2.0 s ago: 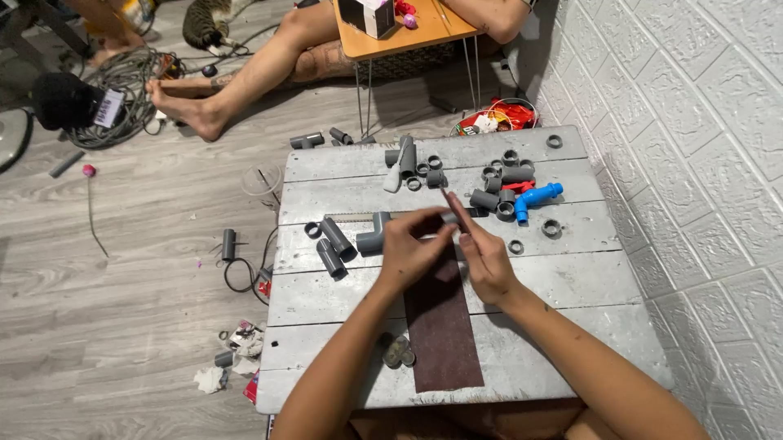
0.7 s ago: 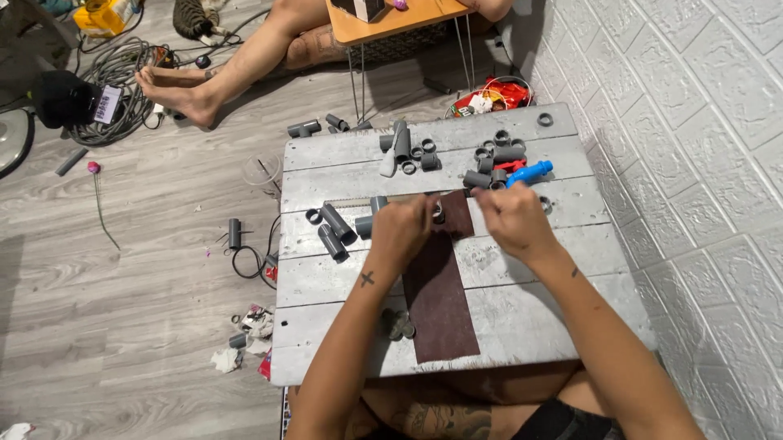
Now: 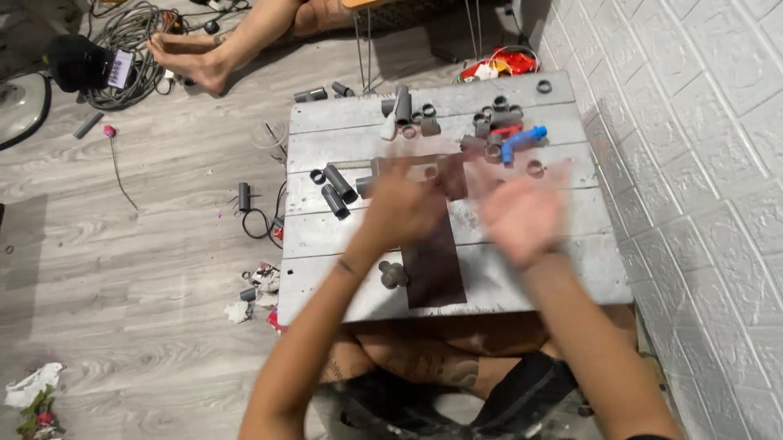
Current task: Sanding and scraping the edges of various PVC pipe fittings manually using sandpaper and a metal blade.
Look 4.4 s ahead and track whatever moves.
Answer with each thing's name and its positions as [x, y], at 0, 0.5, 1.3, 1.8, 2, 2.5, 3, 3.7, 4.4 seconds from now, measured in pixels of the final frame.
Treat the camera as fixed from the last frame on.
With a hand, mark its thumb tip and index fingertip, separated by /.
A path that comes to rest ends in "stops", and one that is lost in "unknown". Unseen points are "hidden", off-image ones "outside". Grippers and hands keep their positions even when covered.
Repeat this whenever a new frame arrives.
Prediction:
short gray PVC ring: [432, 175] [432, 175] [432, 175] [432, 175] [432, 175] [432, 175] [432, 175] [432, 175] [429, 207]
left hand: [460, 211]/[454, 169] [294, 278]/[282, 259] [316, 276]/[299, 259] [317, 276]/[299, 261] [332, 300]/[334, 295] [405, 291]/[417, 294] [436, 310]/[436, 324] [474, 356]/[476, 344] [407, 232]/[401, 200]
right hand: [541, 168]/[521, 158] [600, 254]/[608, 226] [600, 240]/[596, 225] [473, 331]/[477, 332] [454, 329]/[464, 324] [466, 361]/[476, 370] [459, 380]/[466, 379] [488, 308]/[484, 304] [429, 213]/[423, 202]

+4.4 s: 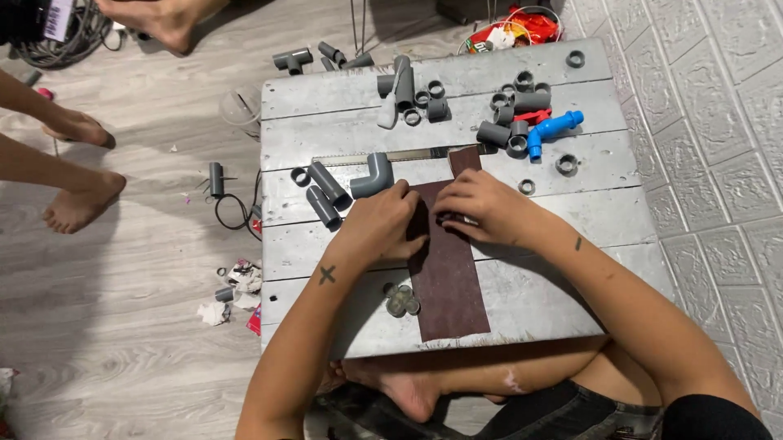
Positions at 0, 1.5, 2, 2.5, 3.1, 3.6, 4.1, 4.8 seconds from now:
right hand: [444, 222]/[438, 209] [434, 231]/[433, 215] [442, 235]/[434, 216] [445, 234]/[438, 215] [443, 233]/[446, 222] stops

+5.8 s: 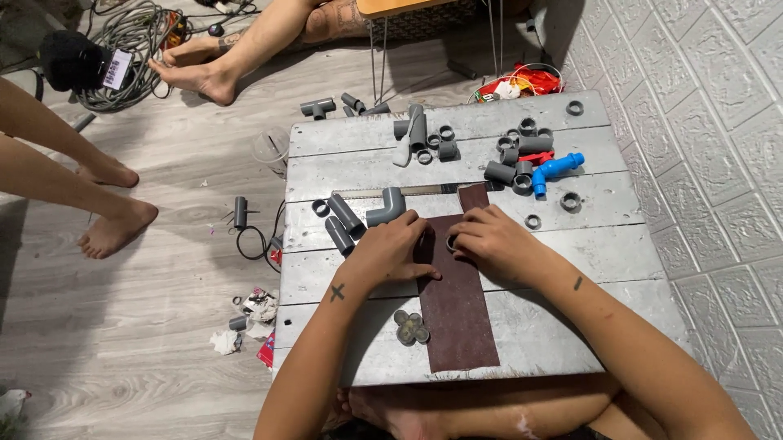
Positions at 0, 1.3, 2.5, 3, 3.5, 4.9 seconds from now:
short gray PVC ring: [454, 242] [462, 244] [440, 219] [431, 206] [425, 201] [435, 206]
left hand: [428, 274]/[424, 231] [450, 249]/[454, 213] [444, 228]/[444, 198] [429, 214]/[428, 195] [422, 206]/[420, 188] [433, 213]/[432, 196]
right hand: [447, 255]/[458, 249] [464, 253]/[466, 246] [479, 218]/[497, 196] [491, 212]/[474, 191] [475, 216]/[476, 197] [474, 209]/[468, 197]

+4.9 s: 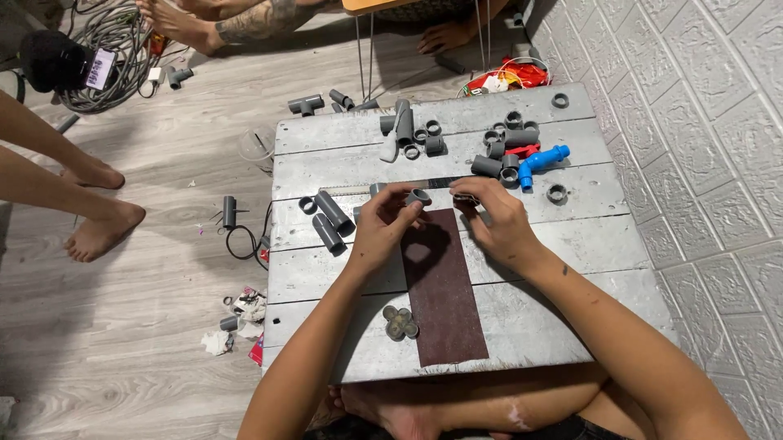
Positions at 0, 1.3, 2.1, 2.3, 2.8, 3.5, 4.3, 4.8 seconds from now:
short gray PVC ring: [418, 198] [418, 160] [420, 165] stops
small folded maroon sandpaper: [465, 198] [431, 157] [431, 171] [429, 168] [431, 170] [428, 171] [431, 158] [430, 168]
left hand: [417, 205]/[416, 188] [427, 170]/[417, 150] [427, 174]/[416, 154] stops
right hand: [457, 200]/[451, 188] [433, 184]/[432, 152] [437, 189]/[428, 156] [437, 188]/[427, 156] [437, 189]/[428, 159] [434, 195]/[426, 160] [439, 189]/[434, 147] [431, 193]/[427, 156]

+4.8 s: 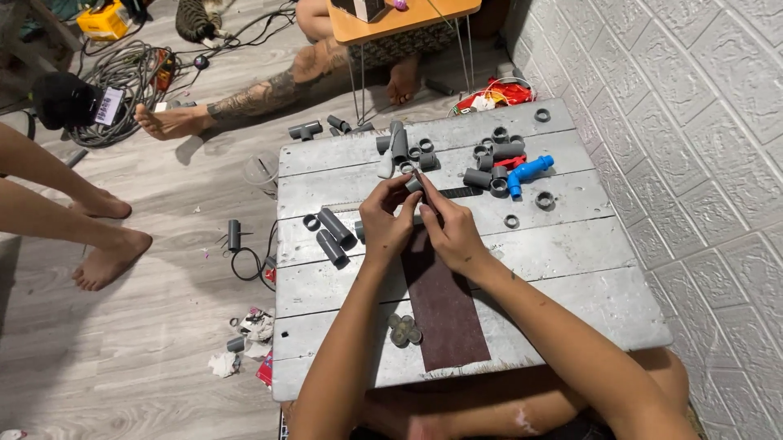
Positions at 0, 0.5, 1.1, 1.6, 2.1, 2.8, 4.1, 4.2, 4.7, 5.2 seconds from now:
small folded maroon sandpaper: [422, 185] [425, 181] [421, 175] [423, 177] [425, 174] [418, 177] [410, 186] [431, 169] [424, 171] [416, 175]
right hand: [425, 208]/[419, 174] [431, 202]/[423, 171] [426, 199]/[417, 167] [429, 200]/[421, 172] [432, 190]/[426, 157] [424, 201]/[418, 169] [427, 206]/[415, 176] [442, 188]/[430, 159] [435, 190]/[430, 157] [424, 197]/[419, 166]

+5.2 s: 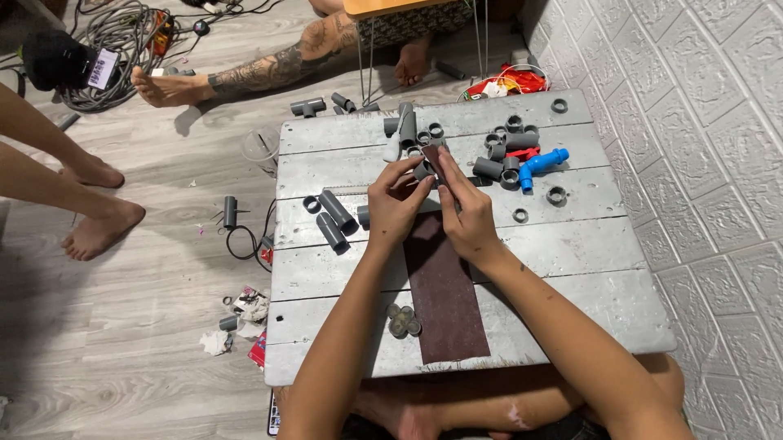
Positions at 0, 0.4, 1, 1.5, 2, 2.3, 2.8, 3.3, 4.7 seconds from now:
small folded maroon sandpaper: [433, 160] [435, 161] [430, 163] [431, 164] [433, 164] [437, 158] [430, 158] [434, 157] [449, 154]
right hand: [439, 184]/[437, 150] [441, 185]/[437, 151] [439, 191]/[431, 156] [439, 187]/[432, 154] [443, 185]/[433, 153] [444, 174]/[433, 144] [440, 183]/[432, 149] [441, 186]/[433, 152] [457, 181]/[453, 143]

